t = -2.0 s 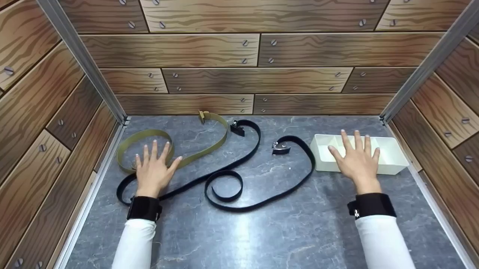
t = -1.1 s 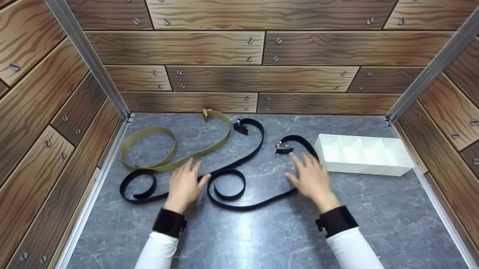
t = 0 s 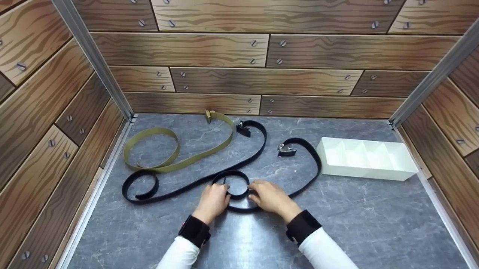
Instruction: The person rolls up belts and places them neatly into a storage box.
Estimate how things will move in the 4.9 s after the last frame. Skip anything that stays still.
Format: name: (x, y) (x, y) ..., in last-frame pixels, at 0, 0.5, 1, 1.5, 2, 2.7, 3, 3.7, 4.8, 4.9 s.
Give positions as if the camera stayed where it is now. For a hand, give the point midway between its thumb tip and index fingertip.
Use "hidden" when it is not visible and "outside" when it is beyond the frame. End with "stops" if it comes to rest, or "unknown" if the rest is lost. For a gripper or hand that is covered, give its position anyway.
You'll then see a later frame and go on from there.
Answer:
black belt with silver buckle: (251, 210) (249, 210) (247, 209) (247, 209) (252, 203) (258, 204) (260, 202) (262, 198) stops
left hand: (236, 196) (242, 191) (239, 186) (238, 184) (235, 185) (231, 185) (229, 184) (226, 184) (230, 181) (229, 182)
right hand: (255, 194) (255, 197) (257, 201) (258, 201) (263, 200) (273, 202) (280, 200) (290, 198) stops

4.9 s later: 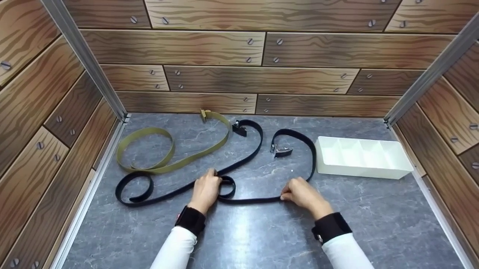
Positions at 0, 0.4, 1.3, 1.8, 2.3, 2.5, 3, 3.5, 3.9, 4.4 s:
black belt with silver buckle: (262, 200) (262, 202) (278, 198) (269, 193) (277, 193) (273, 189) (271, 189) (273, 193) (272, 190) (270, 190)
left hand: (226, 182) (225, 185) (226, 183) (228, 183) (228, 184) (230, 184) (228, 191) stops
right hand: (286, 199) (286, 199) (239, 201) (237, 200) (243, 197) (244, 198) (243, 201) stops

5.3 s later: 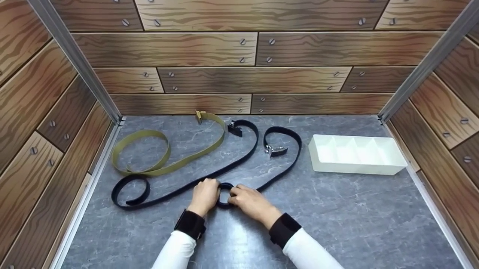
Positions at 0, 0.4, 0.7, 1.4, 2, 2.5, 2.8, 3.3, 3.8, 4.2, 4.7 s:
left hand: (226, 191) (224, 195) (224, 194) (230, 196) (232, 207) (232, 205) (230, 191) stops

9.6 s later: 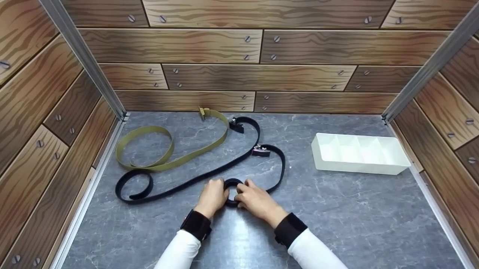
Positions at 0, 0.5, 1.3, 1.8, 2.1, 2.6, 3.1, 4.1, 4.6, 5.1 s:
black belt with silver buckle: (270, 191) (234, 185) (235, 184) (236, 184) (235, 183) (236, 183) (235, 185) (241, 198) stops
right hand: (243, 205) (246, 205) (247, 205) (246, 205) (247, 204) (246, 204) (248, 205) (265, 199) (282, 187) (287, 182)

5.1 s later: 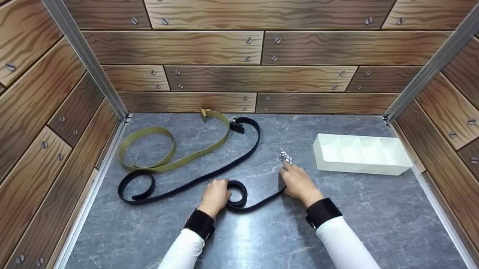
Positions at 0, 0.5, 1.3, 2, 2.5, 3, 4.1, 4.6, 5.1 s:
right hand: (289, 182) (269, 210) (257, 204) (251, 211) (254, 207) stops

